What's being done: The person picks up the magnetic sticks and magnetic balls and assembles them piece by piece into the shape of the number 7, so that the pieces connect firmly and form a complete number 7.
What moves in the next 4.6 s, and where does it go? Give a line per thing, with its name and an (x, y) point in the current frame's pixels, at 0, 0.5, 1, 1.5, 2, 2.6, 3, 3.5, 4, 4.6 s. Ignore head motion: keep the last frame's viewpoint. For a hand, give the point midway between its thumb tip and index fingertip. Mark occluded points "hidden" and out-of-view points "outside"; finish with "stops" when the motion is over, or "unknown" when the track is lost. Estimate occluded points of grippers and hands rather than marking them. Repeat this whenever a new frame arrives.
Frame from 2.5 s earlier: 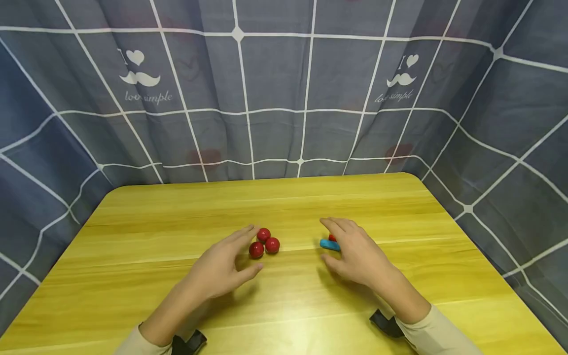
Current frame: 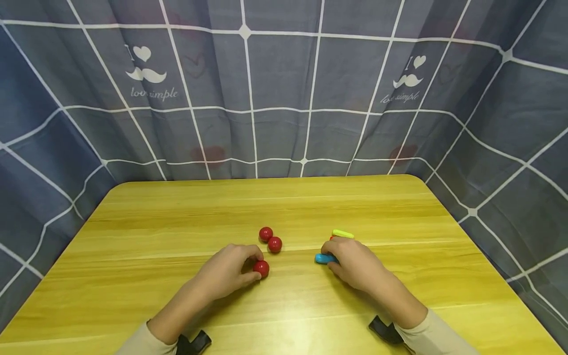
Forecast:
red magnetic ball: (275, 245) (275, 245) (275, 245) (275, 245) (275, 245) (275, 245) (275, 245) (273, 245) (284, 248) (296, 257)
blue magnetic stick: (326, 258) (315, 263) (305, 267) (291, 268) (281, 272) stops
right hand: (322, 264) (312, 269) (302, 271) (288, 273) (279, 277) (279, 278) (275, 260) (271, 252) (279, 252) (292, 261)

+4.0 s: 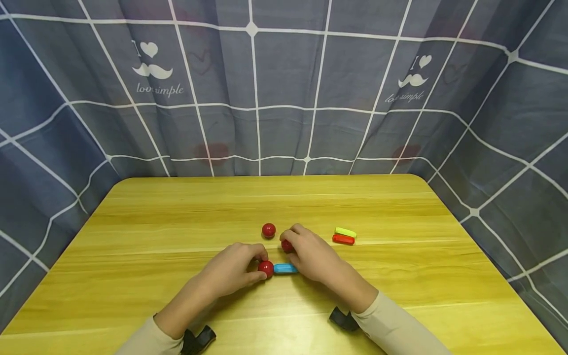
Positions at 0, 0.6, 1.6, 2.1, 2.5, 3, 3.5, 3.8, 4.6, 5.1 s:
red magnetic ball: (288, 246) (300, 255) (304, 263) stops
red magnetic stick: (343, 239) (343, 239) (343, 239) (343, 239) (342, 239) (341, 239) (345, 250) (346, 252) (344, 261) (339, 265)
right hand: (283, 249) (295, 258) (299, 269) (307, 265) (328, 250) (340, 248) (342, 254) (343, 257) (341, 266) (338, 274)

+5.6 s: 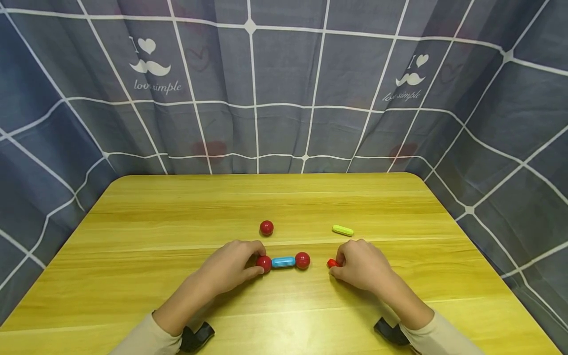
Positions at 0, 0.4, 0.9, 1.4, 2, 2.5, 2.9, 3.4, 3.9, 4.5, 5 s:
red magnetic stick: (334, 264) (328, 267) (323, 277) (308, 283) (305, 278) (301, 277) (299, 279) stops
right hand: (334, 273) (330, 276) (323, 281) (308, 288) (305, 282) (302, 282) (300, 284) (315, 281) (328, 256) (338, 232) (337, 234)

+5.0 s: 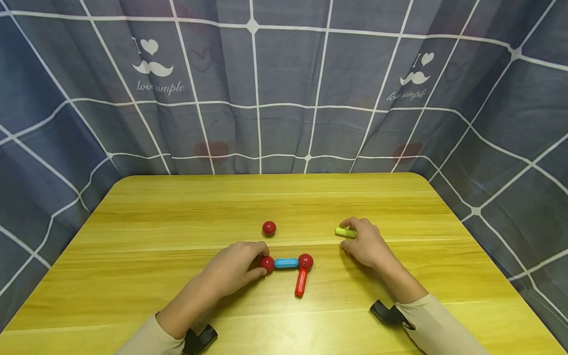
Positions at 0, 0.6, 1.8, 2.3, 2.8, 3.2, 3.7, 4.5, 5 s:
yellow-green magnetic stick: (346, 233) (348, 240) (343, 259) (335, 271) (326, 290) (318, 300) (313, 308) (309, 315) (301, 313)
right hand: (340, 235) (342, 243) (338, 265) (328, 277) (319, 298) (312, 309) (308, 316) (309, 321) (301, 323)

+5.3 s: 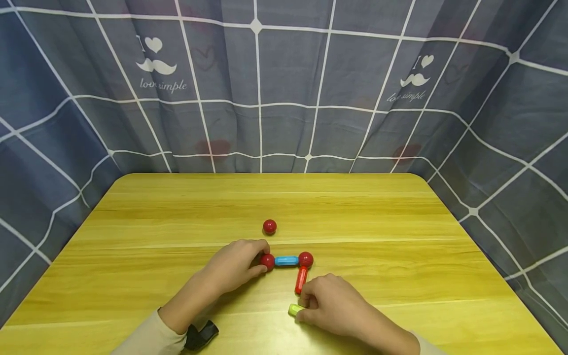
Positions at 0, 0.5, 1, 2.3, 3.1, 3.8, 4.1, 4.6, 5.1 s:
red magnetic ball: (270, 227) (270, 227) (270, 227) (270, 227) (270, 227) (270, 227) (270, 229) (265, 236) (251, 254)
left hand: (266, 266) (265, 267) (266, 266) (267, 264) (268, 256) (272, 224) (270, 232) (263, 239) (248, 260)
right hand: (298, 321) (296, 322) (306, 323) (298, 309) (293, 302) (292, 310) stops

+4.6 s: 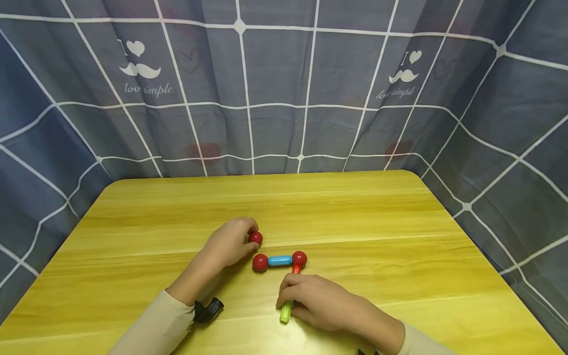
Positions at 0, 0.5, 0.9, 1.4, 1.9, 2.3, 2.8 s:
red magnetic ball: (256, 239) (241, 257) (249, 284) (265, 302) (270, 313) (277, 324) (281, 325)
left hand: (254, 242) (239, 264) (246, 292) (262, 312) (268, 322) (275, 333) (279, 338)

